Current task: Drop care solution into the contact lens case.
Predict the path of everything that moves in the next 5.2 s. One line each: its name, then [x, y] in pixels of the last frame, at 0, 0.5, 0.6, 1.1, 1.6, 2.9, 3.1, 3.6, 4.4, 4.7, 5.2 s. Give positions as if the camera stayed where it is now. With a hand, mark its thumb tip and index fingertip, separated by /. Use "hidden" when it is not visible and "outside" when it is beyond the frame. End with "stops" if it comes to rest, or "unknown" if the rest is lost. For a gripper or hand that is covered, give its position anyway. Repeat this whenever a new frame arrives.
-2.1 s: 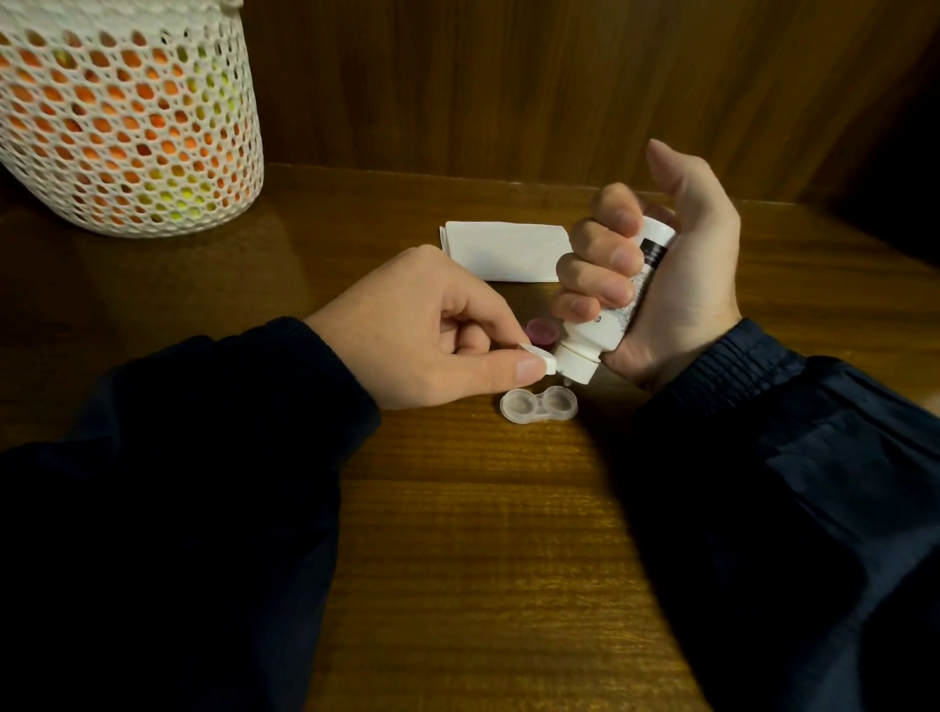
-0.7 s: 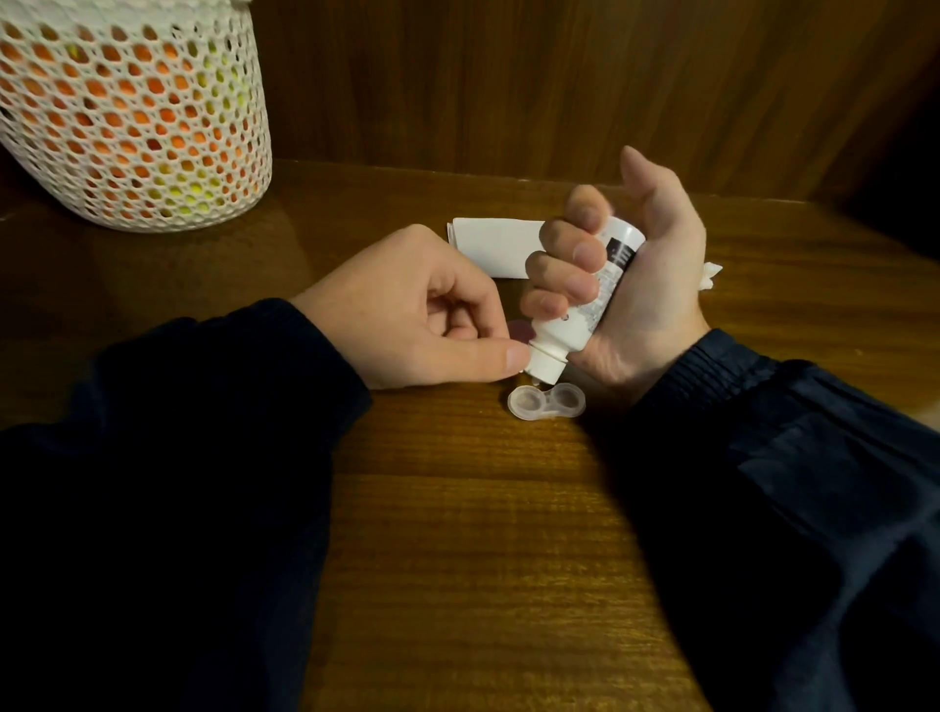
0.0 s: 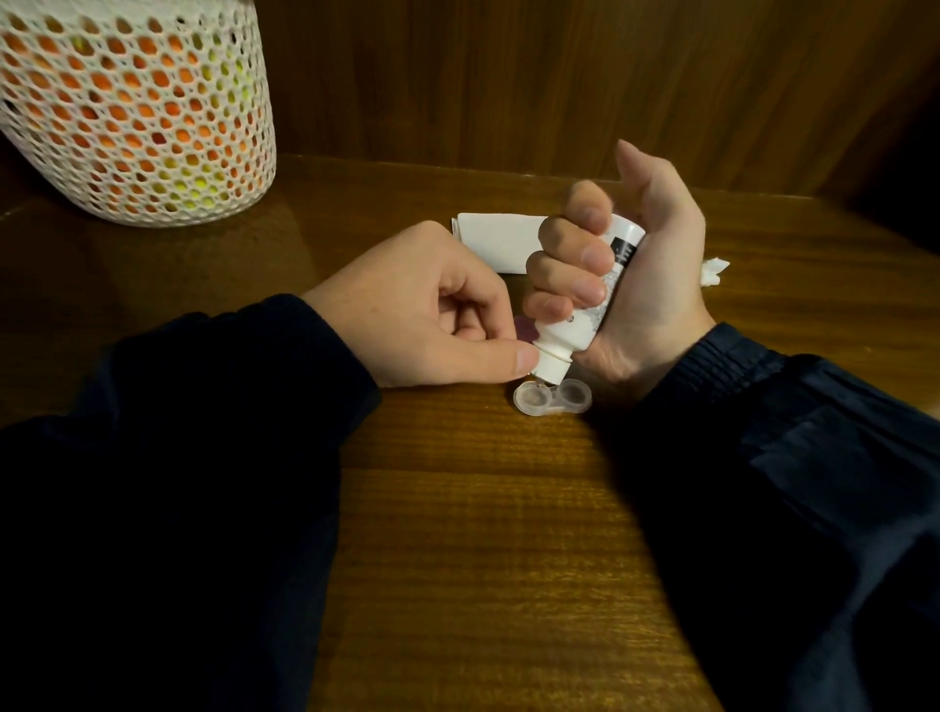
white care solution bottle: [589, 297] [590, 294] [589, 294] [592, 294] [593, 292] [612, 279] [641, 276] [634, 286] [635, 284] [637, 279] [595, 232]
left hand: [527, 360]/[507, 367] [529, 360]/[511, 366] [529, 358]/[510, 367] [527, 360]/[509, 366] [533, 357]/[514, 365] [540, 345]/[524, 353] [552, 347]/[551, 347] [556, 352]/[553, 354] [556, 350]/[555, 351] [549, 341]/[552, 342] [515, 200]/[494, 279]
right hand: [606, 156]/[598, 232] [609, 154]/[603, 232] [610, 154]/[601, 232] [611, 154]/[602, 232] [613, 151]/[604, 230] [632, 150]/[614, 211] [664, 141]/[648, 209] [655, 141]/[648, 222] [656, 140]/[649, 219] [663, 141]/[648, 210] [620, 147]/[578, 178]

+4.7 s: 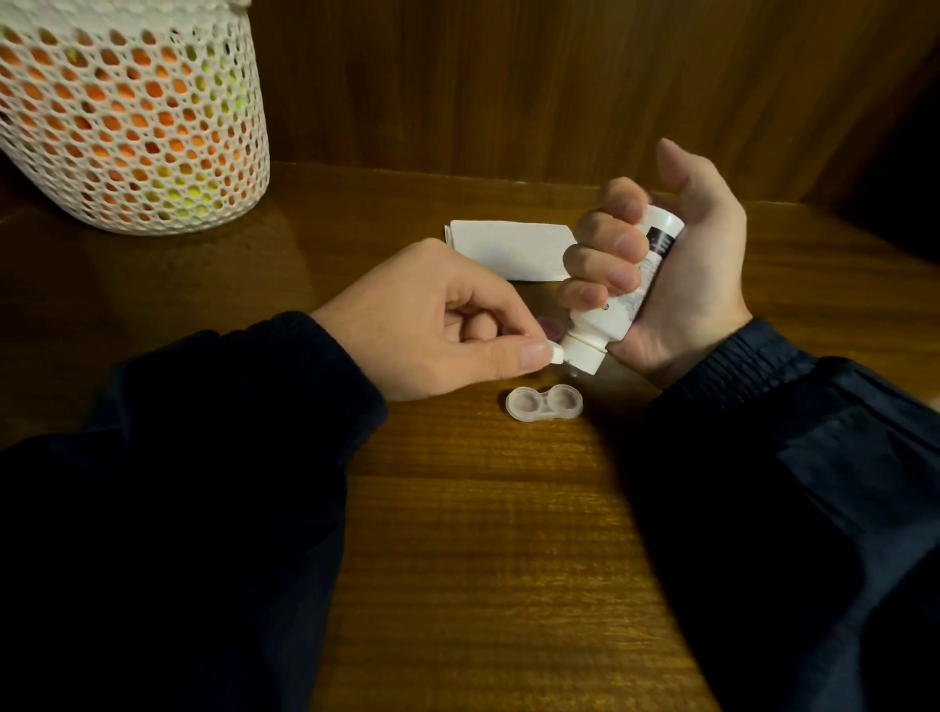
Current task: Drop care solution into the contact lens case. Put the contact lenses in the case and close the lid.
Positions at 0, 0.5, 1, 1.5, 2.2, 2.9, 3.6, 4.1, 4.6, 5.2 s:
white care solution bottle: [624, 288] [584, 244] [525, 220] [528, 222] [531, 234] [633, 262] outside outside stops
pink round lens case lid: hidden [548, 329] [548, 329] [548, 329] [548, 329] [548, 329] [548, 329] [548, 329] [543, 332] [564, 277]
left hand: [540, 349]/[543, 349] [506, 211]/[485, 289] [434, 149]/[441, 245] [416, 134]/[450, 146] [461, 182]/[480, 158] [570, 196]/[585, 161] [886, 336]/[862, 416] [569, 258]/[563, 287] [472, 269]/[499, 256] [530, 249]/[542, 263]
right hand: [649, 153]/[635, 221] [608, 159]/[567, 188] [531, 187]/[499, 207] [520, 189]/[491, 235] [527, 199]/[495, 257] [597, 291]/[578, 268] outside [655, 306]/[656, 256] [534, 340]/[523, 294] [561, 291]/[569, 223]

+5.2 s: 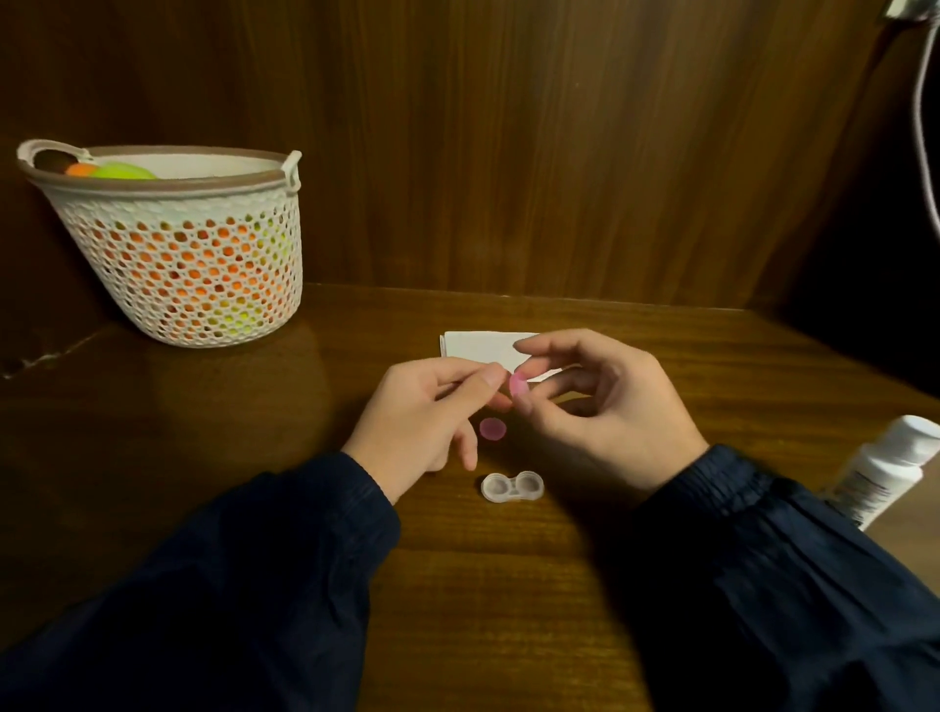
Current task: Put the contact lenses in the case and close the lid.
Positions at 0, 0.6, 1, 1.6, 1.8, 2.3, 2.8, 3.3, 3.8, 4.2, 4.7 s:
pink round lens case lid: [519, 389] [531, 408] [539, 420] [532, 471] [529, 474] [529, 481] stops
left hand: [494, 368]/[506, 376] [510, 392]/[508, 405] [504, 436]/[511, 423] [519, 501]/[510, 462] [519, 498]/[505, 468] [520, 492]/[503, 476] stops
right hand: [517, 399]/[522, 349] [513, 424]/[509, 374] [535, 435]/[534, 395] [536, 487]/[520, 441] [536, 489]/[520, 444] [533, 494]/[517, 450] [529, 506]/[518, 463] [522, 507]/[509, 452] [528, 506]/[506, 446] [526, 501]/[506, 450] [520, 501]/[507, 451]

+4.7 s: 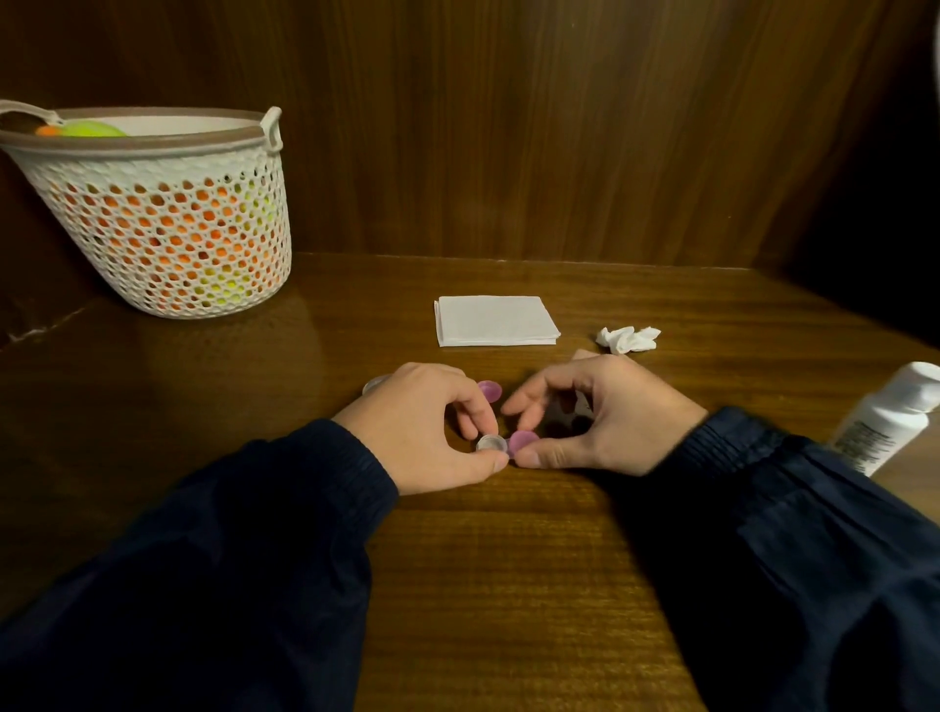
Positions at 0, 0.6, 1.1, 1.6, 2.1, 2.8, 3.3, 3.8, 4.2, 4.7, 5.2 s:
pink round lens case lid: [523, 443] [524, 442] [524, 444] [523, 442] [525, 444] [525, 444] [519, 461] [509, 466] stops
pink round lens case lid: [488, 391] [488, 391] [488, 391] [488, 391] [488, 391] [488, 391] [488, 391] [488, 391] [483, 387] [552, 359] [549, 380]
left hand: [511, 455]/[496, 442] [511, 454]/[497, 442] [514, 454]/[500, 441] [515, 449]/[499, 438] [515, 451]/[500, 438] [513, 451]/[499, 437] [506, 447]/[498, 417] [458, 420]/[482, 410] [477, 399]/[453, 429] [550, 443]/[486, 432] [539, 468]/[499, 430]
right hand: [515, 461]/[502, 412] [515, 459]/[504, 412] [531, 456]/[500, 403] [514, 456]/[504, 417] [527, 462]/[506, 417] [518, 468]/[500, 417] [520, 465]/[508, 419] [524, 389]/[534, 372] [481, 396]/[456, 381] [549, 368]/[544, 349] [550, 396]/[554, 378]

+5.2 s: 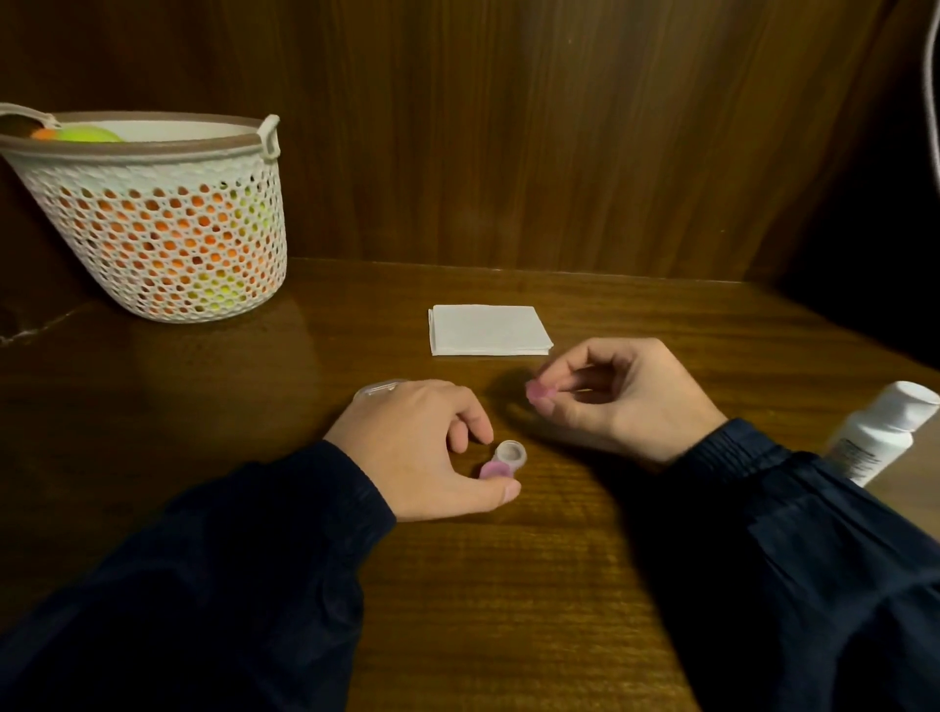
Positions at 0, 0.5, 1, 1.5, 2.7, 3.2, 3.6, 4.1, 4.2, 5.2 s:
pink round lens case lid: [539, 392] [553, 433] [519, 454] [520, 457] [519, 459] stops
left hand: [526, 481]/[488, 441] [515, 473]/[488, 448] [511, 467]/[491, 447] [509, 465]/[492, 462] stops
right hand: [540, 408]/[545, 389] [545, 447]/[541, 421] [526, 466]/[514, 431] [526, 475]/[514, 443] [528, 478]/[504, 433] [524, 474]/[506, 418] [518, 490]/[509, 433] [530, 473]/[509, 426] [527, 474]/[511, 431] [522, 485]/[499, 447]

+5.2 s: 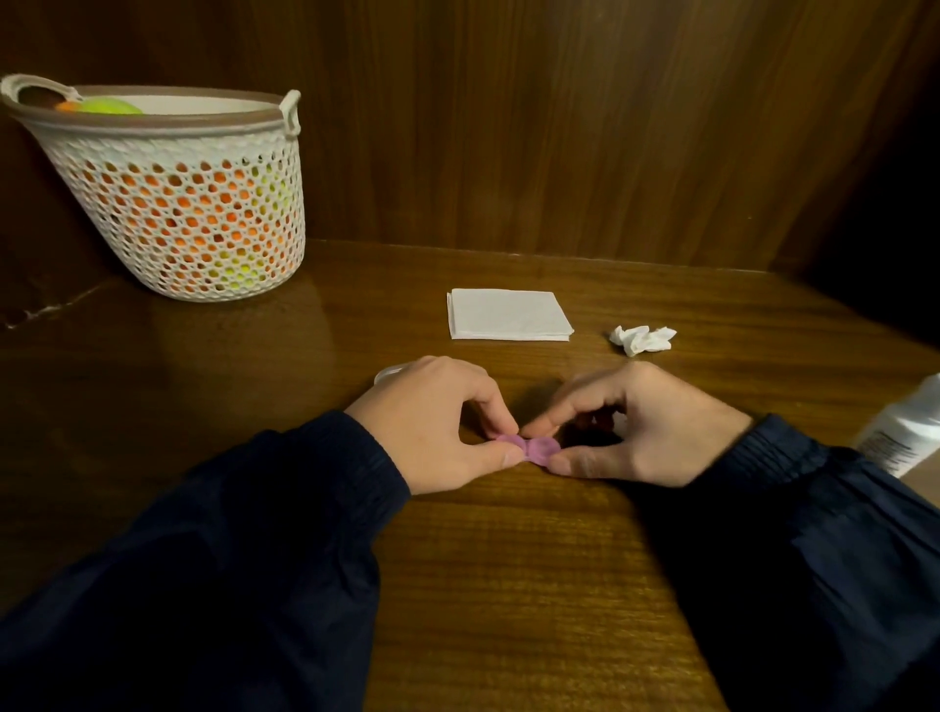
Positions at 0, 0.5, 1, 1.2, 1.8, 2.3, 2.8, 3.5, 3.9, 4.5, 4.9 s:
white two-well contact lens case: [527, 452] [527, 448] [527, 448] [528, 448] [494, 450] [474, 450] stops
pink round lens case lid: [511, 442] [510, 441] [514, 442] [516, 442] [478, 449] [456, 447] stops
pink round lens case lid: [543, 449] [541, 444] [541, 443] [541, 443] [510, 447] [491, 449] stops
clear oval plastic tool box: [391, 374] [391, 374] [391, 374] [391, 374] [391, 374] [396, 377] [420, 364] [409, 366] [421, 362] stops
left hand: [530, 450]/[517, 442] [533, 449]/[515, 442] [527, 452]/[511, 448] [527, 449]/[511, 445] [413, 371]/[416, 346] [414, 396]/[418, 352] [423, 390]/[428, 309] [421, 386]/[426, 345] [421, 387]/[431, 352] [420, 389]/[414, 303] [419, 396]/[413, 311]
right hand: [546, 469]/[522, 431] [542, 465]/[528, 432] [537, 463]/[532, 436] [533, 461]/[533, 435] [507, 463]/[503, 436] [423, 387]/[406, 359] [428, 391]/[416, 338] [457, 374]/[408, 348] [469, 353]/[418, 333] [483, 297]/[475, 313] [451, 373]/[453, 370]

